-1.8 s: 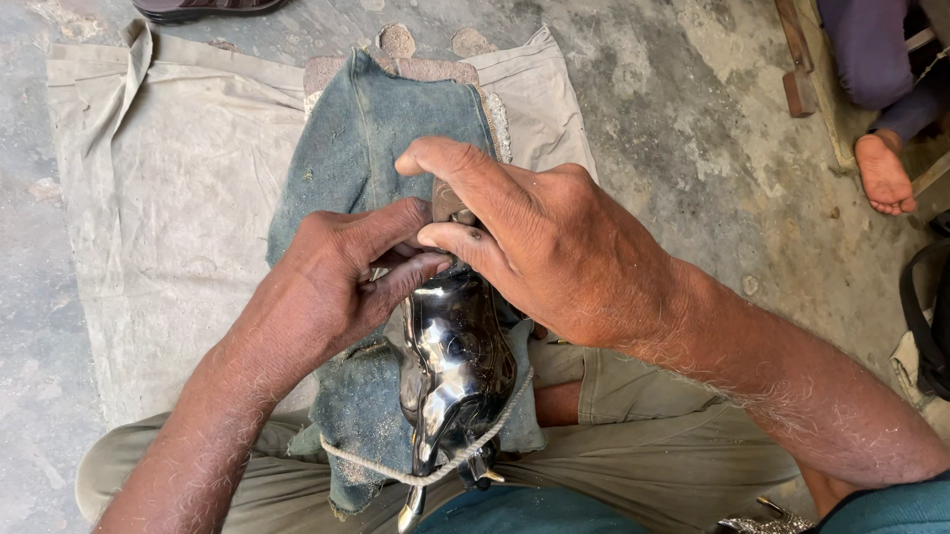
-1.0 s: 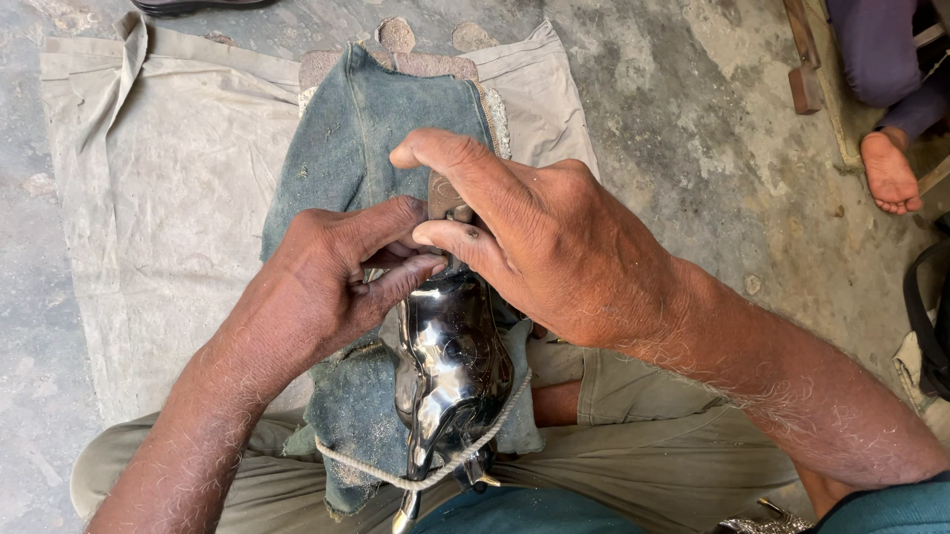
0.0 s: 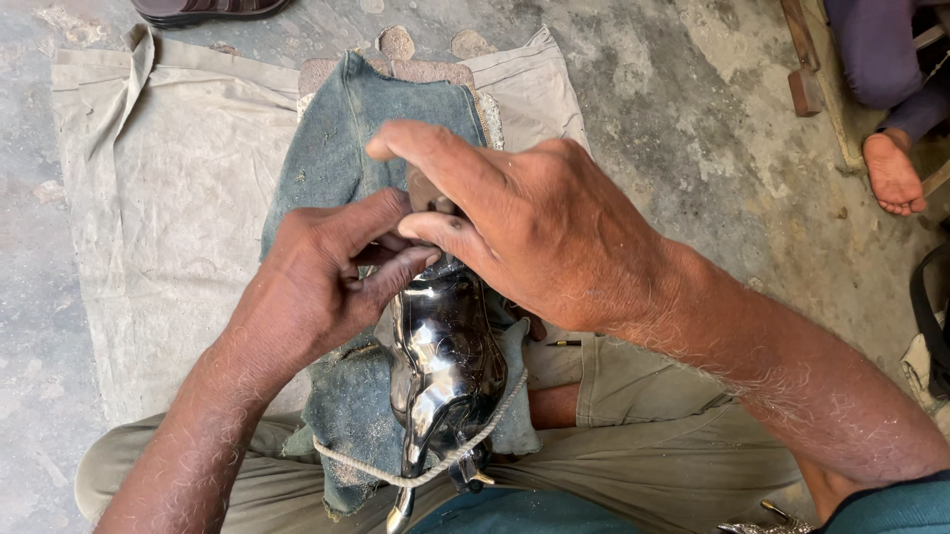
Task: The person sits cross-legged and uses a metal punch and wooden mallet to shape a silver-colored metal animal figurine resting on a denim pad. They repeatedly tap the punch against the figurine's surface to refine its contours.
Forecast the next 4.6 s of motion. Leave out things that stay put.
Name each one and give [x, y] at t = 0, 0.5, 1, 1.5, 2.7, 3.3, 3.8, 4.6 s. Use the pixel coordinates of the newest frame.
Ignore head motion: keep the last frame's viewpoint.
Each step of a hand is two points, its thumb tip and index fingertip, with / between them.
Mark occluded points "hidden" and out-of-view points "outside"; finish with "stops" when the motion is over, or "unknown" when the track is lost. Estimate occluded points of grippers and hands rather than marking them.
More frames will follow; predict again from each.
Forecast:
silver metal bull figurine: [445, 344] [446, 341] [446, 343] [446, 342] [446, 342] [443, 342] [426, 344] [426, 344]
metal divider compass: [427, 197] [434, 203] [439, 208] [436, 199] [488, 229] [411, 249] [464, 198] [536, 391]
white rope loop: [416, 482] [416, 482] [416, 482] [416, 482] [416, 482] [416, 482] [416, 482] [412, 454]
left hand: [434, 264]/[418, 241] [433, 268]/[420, 238] [433, 269]/[419, 244] [436, 270]/[421, 239] [411, 277]/[441, 263] [402, 283]/[376, 255] [426, 225]/[418, 167] [435, 487]/[368, 449]
right hand: [410, 241]/[380, 139] [418, 249]/[391, 156] [422, 252]/[404, 162] [421, 246]/[399, 158] [494, 224]/[491, 193] [406, 225]/[410, 258] [444, 202]/[441, 166] [481, 368]/[481, 304]

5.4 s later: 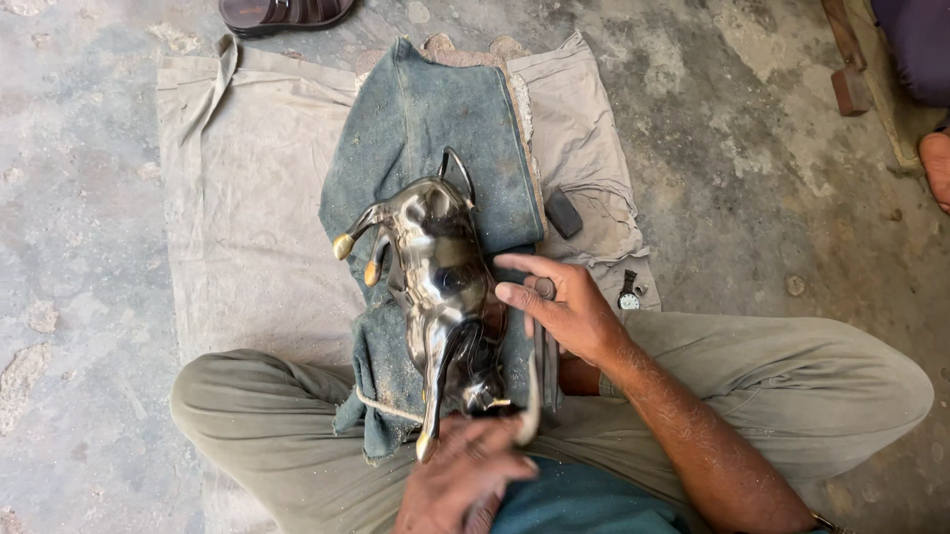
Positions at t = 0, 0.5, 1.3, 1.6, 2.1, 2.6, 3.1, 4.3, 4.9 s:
silver metal bull figurine: [442, 282] [374, 324] [299, 388] [171, 470] [437, 280] [441, 268] [444, 268] [438, 259] [438, 259]
metal divider compass: [545, 338] [528, 366] [490, 446] [515, 440] [545, 407] [516, 415] [519, 399] [575, 350] [547, 222]
white rope loop: [527, 423] [471, 419] [398, 415] [398, 415] [398, 415] [423, 425] [446, 434] [499, 353] [432, 405]
left hand: [520, 488]/[528, 468] [439, 469]/[443, 451] [245, 367]/[279, 350] [121, 503]/[173, 363] [400, 249]/[453, 195] [395, 445]/[391, 416] [405, 463]/[401, 445] [483, 386]/[472, 366] [382, 274]/[373, 249]
right hand: [502, 298]/[499, 265] [464, 345]/[454, 299] [423, 445]/[402, 399] [452, 410]/[433, 377] [501, 361]/[498, 361] [474, 362]/[479, 372] [482, 348]/[485, 359] [545, 334]/[543, 319] [580, 208]/[585, 149]

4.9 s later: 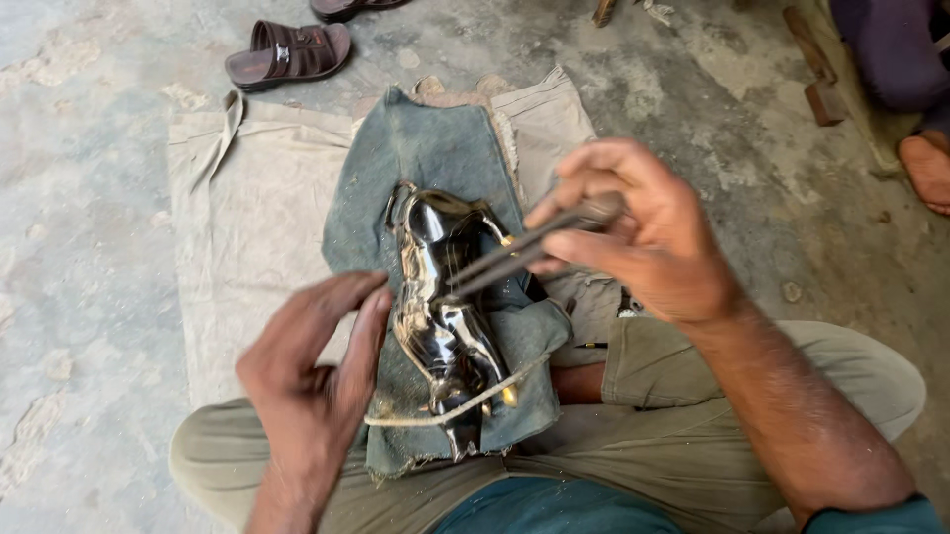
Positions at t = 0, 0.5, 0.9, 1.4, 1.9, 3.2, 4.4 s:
silver metal bull figurine: [442, 289] [446, 309] [446, 308] [448, 308] [451, 312] [451, 312] [454, 341]
metal divider compass: [537, 243] [441, 202] [442, 205] [451, 209] [505, 243] [477, 204] [434, 280]
left hand: [386, 301]/[377, 278] [432, 256]/[423, 208] [432, 248]/[427, 212] [436, 251]/[440, 211] [446, 250]/[480, 231] [443, 221]/[432, 180] [439, 332]/[433, 282]
right hand: [567, 228]/[567, 175] [414, 222]/[418, 160] [421, 223]/[425, 167] [435, 239]/[432, 181] [503, 247]/[504, 213] [467, 197]/[470, 169] [420, 317]/[400, 258]

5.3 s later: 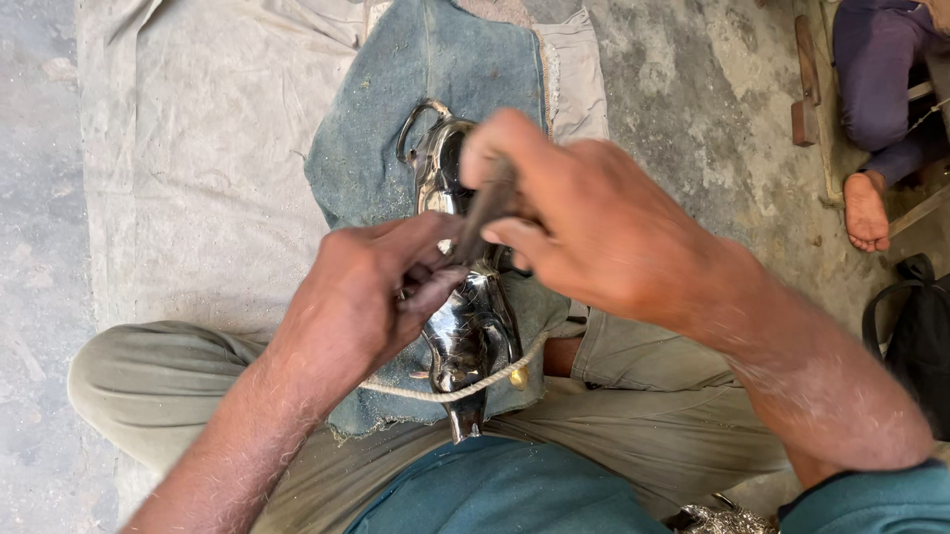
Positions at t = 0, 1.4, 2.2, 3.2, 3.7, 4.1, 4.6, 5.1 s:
silver metal bull figurine: [463, 289] [457, 304] [457, 290] [456, 247] [500, 257] [500, 254] [481, 265] [459, 254]
metal divider compass: [482, 215] [411, 277] [463, 216] [494, 360] [487, 380] [471, 381] [881, 480] hidden
left hand: [463, 276]/[468, 250] [432, 300]/[426, 268] [444, 258]/[447, 228] [473, 379]/[379, 284] [446, 348]/[412, 286] [453, 360]/[429, 296] [430, 388]/[410, 309] [376, 415]/[380, 323]
right hand: [470, 207]/[465, 168] [451, 262]/[425, 265] [451, 220]/[438, 190] [512, 373]/[508, 361] [504, 412]/[505, 403] [473, 428]/[478, 427] [908, 473]/[842, 458] [611, 311]/[609, 311]

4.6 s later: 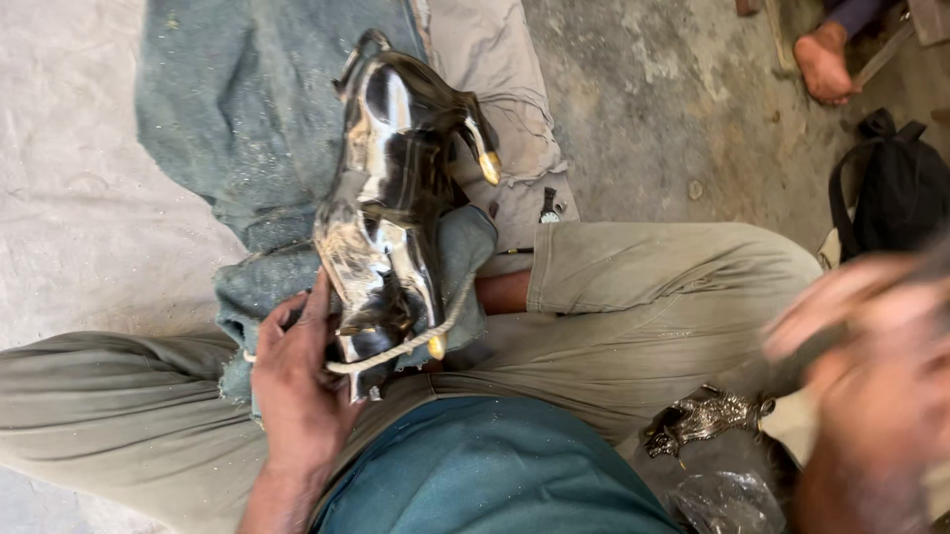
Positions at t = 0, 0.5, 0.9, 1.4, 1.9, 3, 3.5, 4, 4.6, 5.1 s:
silver metal bull figurine: [386, 208] [357, 201] [388, 210] stops
metal punch: hidden hidden hidden hidden [542, 370] [323, 166] [378, 164] [430, 170] [407, 154] [363, 162]
wooden mallet stick: hidden [481, 215] [481, 215] [481, 215] [481, 215] [493, 210] [558, 66] [644, 111] [542, 33] outside
left hand: [371, 349]/[322, 272] [324, 388]/[298, 294] [428, 413]/[437, 346] [538, 460]/[571, 419] [591, 392]/[617, 357] [352, 218]/[349, 191] [385, 220]/[401, 145] [397, 223]/[444, 147] [395, 211]/[409, 127] [380, 218]/[360, 141]
right hand: [856, 325]/[792, 325] [564, 230]/[562, 231] [518, 220]/[517, 218] [536, 218]/[534, 212] [724, 177]/[725, 167] [424, 212]/[429, 189] [534, 155]/[553, 135] [628, 211]/[642, 175] [654, 133]/[641, 102] [643, 74]/[599, 20]

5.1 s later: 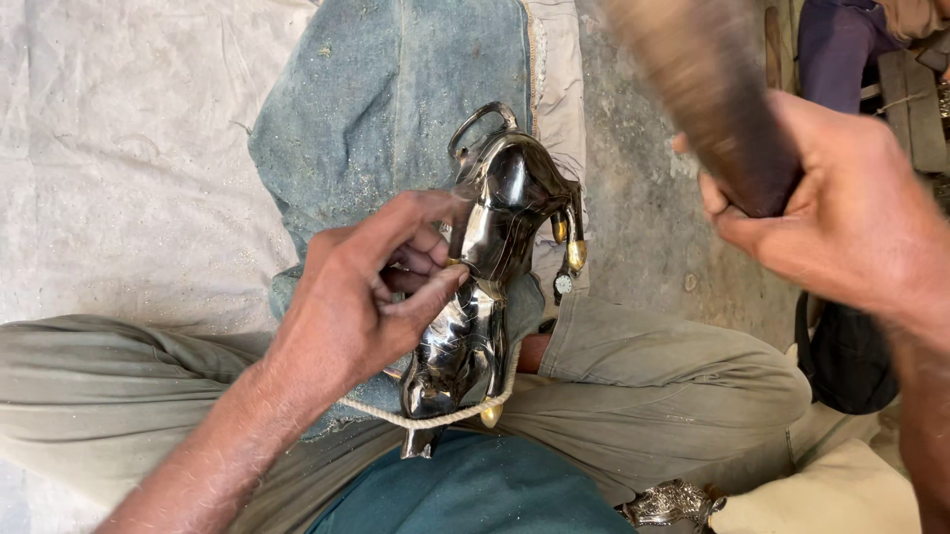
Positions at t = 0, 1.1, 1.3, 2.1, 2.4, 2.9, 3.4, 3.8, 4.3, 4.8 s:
metal punch: [460, 227] [514, 245] [528, 264] [403, 237] [412, 234] [457, 229] [521, 243] [555, 312] [541, 334] [528, 279]
wooden mallet stick: [712, 96] [634, 237] [639, 275] [681, 87] [491, 56] [591, 116] [673, 225] [741, 301] [721, 347] [850, 319]
left hand: [459, 279]/[465, 209] [494, 281]/[527, 221] [505, 289]/[557, 246] [438, 277]/[404, 233] [444, 281]/[404, 226] [471, 288]/[451, 223] [483, 288]/[511, 237] [468, 289]/[556, 296] [499, 313]/[568, 323] [477, 283]/[538, 271]
right hand: [720, 213]/[696, 159] [702, 289]/[694, 263] [682, 317]/[681, 288] [662, 209]/[659, 108] [621, 121]/[556, 51] [699, 184]/[651, 121] [713, 313]/[722, 234] [700, 334]/[721, 304] [694, 324]/[731, 295] [677, 306]/[716, 294]

